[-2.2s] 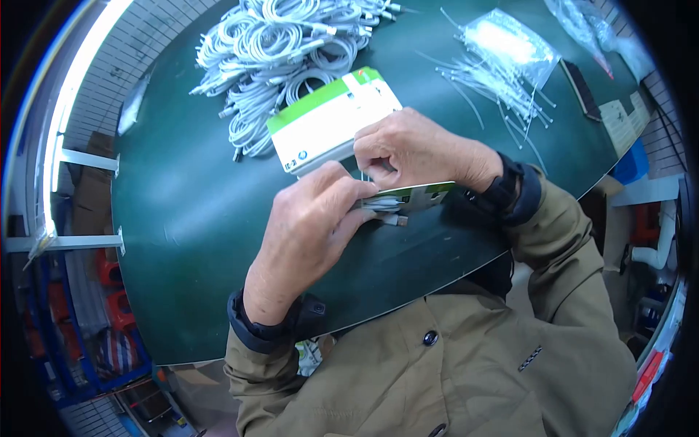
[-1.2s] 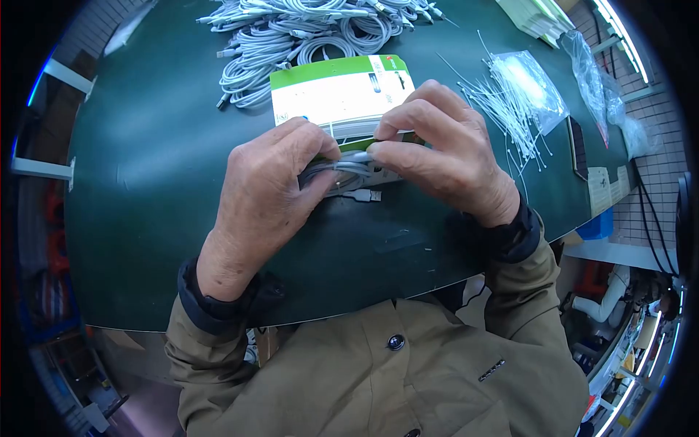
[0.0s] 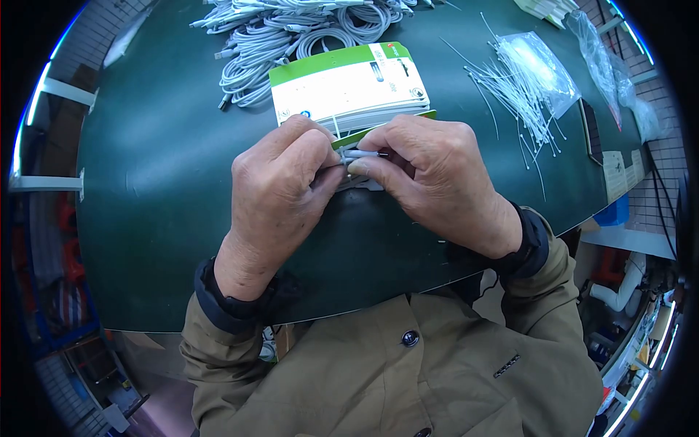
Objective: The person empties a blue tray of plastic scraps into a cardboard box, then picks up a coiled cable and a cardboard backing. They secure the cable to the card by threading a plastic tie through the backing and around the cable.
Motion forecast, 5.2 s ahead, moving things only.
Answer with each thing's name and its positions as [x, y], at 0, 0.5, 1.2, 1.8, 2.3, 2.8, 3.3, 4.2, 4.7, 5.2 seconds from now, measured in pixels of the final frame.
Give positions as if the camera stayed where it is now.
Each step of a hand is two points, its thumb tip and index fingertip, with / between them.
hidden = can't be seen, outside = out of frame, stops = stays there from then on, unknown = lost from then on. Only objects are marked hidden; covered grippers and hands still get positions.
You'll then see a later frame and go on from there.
green and white cardboard backing: [349, 147] [344, 145] [351, 157] [357, 151] [378, 144] [418, 201] [423, 187] [336, 69] [348, 95] [347, 105]
coiled white USB cable: [349, 167] [343, 168] [347, 168] [354, 164] [349, 160] [395, 204] [397, 192] [320, 111] [349, 118] [350, 123]
white plastic zip tie: [337, 131] [335, 129] [341, 145] [344, 144] [334, 135] [374, 146] [381, 137] [387, 128] [390, 122] [392, 118]
left hand: [334, 168]/[324, 160] [334, 163]/[325, 154] [333, 156]/[329, 138] [335, 156]/[335, 140] [329, 155]/[323, 135] [366, 202]/[381, 182] [387, 204]/[396, 175] [301, 105]/[290, 71] [319, 110]/[318, 89] [307, 108]/[324, 91]
right hand: [367, 165]/[375, 151] [370, 165]/[374, 155] [366, 143]/[377, 135] [375, 145]/[388, 133] [434, 73]/[437, 60] [376, 167]/[372, 180] [376, 162]/[385, 166] [409, 93]/[399, 98] [387, 107]/[363, 103] [400, 85]/[377, 118]

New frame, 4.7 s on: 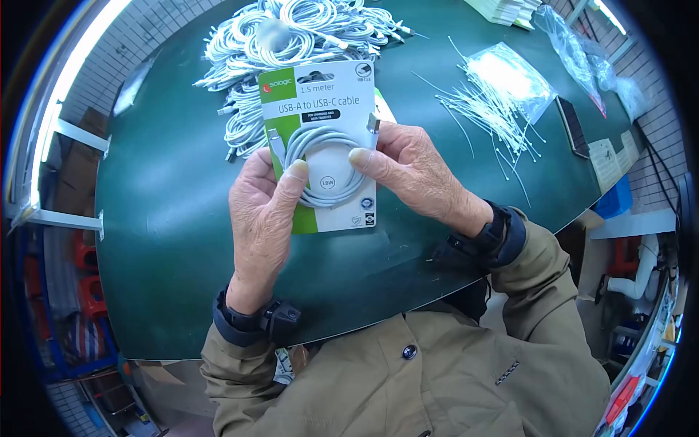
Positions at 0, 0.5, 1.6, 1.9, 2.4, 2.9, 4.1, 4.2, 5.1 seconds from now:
green and white cardboard backing: [322, 147] [324, 155] [328, 155] [322, 155] [327, 169] [324, 166] [351, 141] [355, 141] [365, 145]
coiled white USB cable: [325, 166] [328, 169] [331, 168] [322, 174] [332, 186] [329, 180] [347, 138] [351, 138] [366, 164]
white plastic zip tie: [358, 164] [361, 160] [363, 164] [354, 171] [361, 183] hidden hidden hidden hidden
left hand: [300, 163]/[300, 145] [292, 162]/[306, 145] [305, 160]/[313, 143] [309, 165]/[277, 127] [329, 166]/[315, 157] [326, 167]/[308, 147] [391, 224]/[385, 156] [397, 229]/[391, 159] [364, 171]/[362, 134]
right hand: [351, 154]/[337, 151] [363, 132]/[350, 161] [358, 139]/[342, 140] [355, 143]/[347, 154] [354, 156]/[349, 165] [349, 170]/[339, 127] [365, 138]/[359, 116] [369, 135]/[361, 114] [384, 121]/[377, 89]

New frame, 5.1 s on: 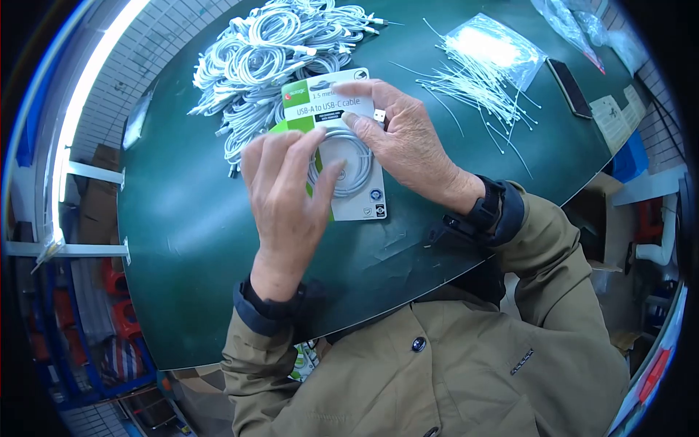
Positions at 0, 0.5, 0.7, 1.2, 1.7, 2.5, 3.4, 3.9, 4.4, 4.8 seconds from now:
green and white cardboard backing: [336, 144] [354, 149] [355, 154] [350, 164] [348, 158] [349, 158] [332, 158] [330, 151] [304, 160] [311, 169]
coiled white USB cable: [341, 162] [361, 168] [363, 173] [356, 176] [351, 169] [354, 169] [339, 176] [330, 166] [312, 170] [320, 174]
left hand: [339, 169]/[327, 135] [350, 148]/[347, 134] [351, 152]/[350, 138] [347, 154]/[348, 143] [336, 166]/[333, 150] [352, 207]/[352, 194] [322, 166]/[299, 147] [325, 193]/[307, 158] [303, 162]/[269, 130] [307, 160]/[272, 165]
right hand: [350, 118]/[339, 89] [367, 110]/[348, 90] [365, 112]/[346, 97] [357, 120]/[336, 110] [357, 115]/[341, 108] [357, 108]/[343, 106] [349, 114]/[342, 102] [354, 91]/[355, 46] [323, 164]/[313, 138] [325, 161]/[317, 148]

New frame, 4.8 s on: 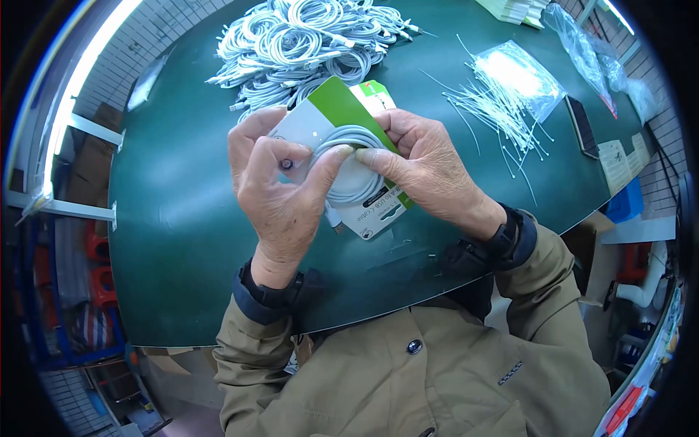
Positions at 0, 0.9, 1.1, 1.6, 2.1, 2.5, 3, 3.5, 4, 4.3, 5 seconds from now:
green and white cardboard backing: [341, 160] [345, 155] [343, 159] [344, 163] [305, 129] [253, 140] [254, 149] [268, 143] [282, 143] [281, 142] [286, 155]
coiled white USB cable: [349, 166] [352, 162] [347, 162] [352, 167] [315, 140] [287, 133] [269, 133] hidden hidden hidden hidden
white plastic zip tie: hidden hidden hidden hidden hidden [437, 123] [428, 105] [374, 119] [367, 108] [380, 91] [354, 158]
left hand: [338, 150]/[302, 148] [340, 144]/[325, 130] [335, 145]/[325, 136] [327, 151]/[322, 134] [281, 138]/[271, 120] [234, 151]/[240, 130] [252, 160]/[246, 150] [282, 157]/[258, 152] [296, 160]/[271, 154] [301, 161]/[273, 157] [315, 174]/[287, 174]
right hand: [359, 154]/[350, 139] [359, 149]/[361, 123] [355, 151]/[357, 128] [358, 150]/[363, 131] [446, 107]/[456, 93] [447, 129]/[455, 128] [425, 98]/[420, 97] [363, 100]/[373, 104] [363, 116]/[368, 113] [377, 93]/[382, 94] [347, 166]/[345, 148]

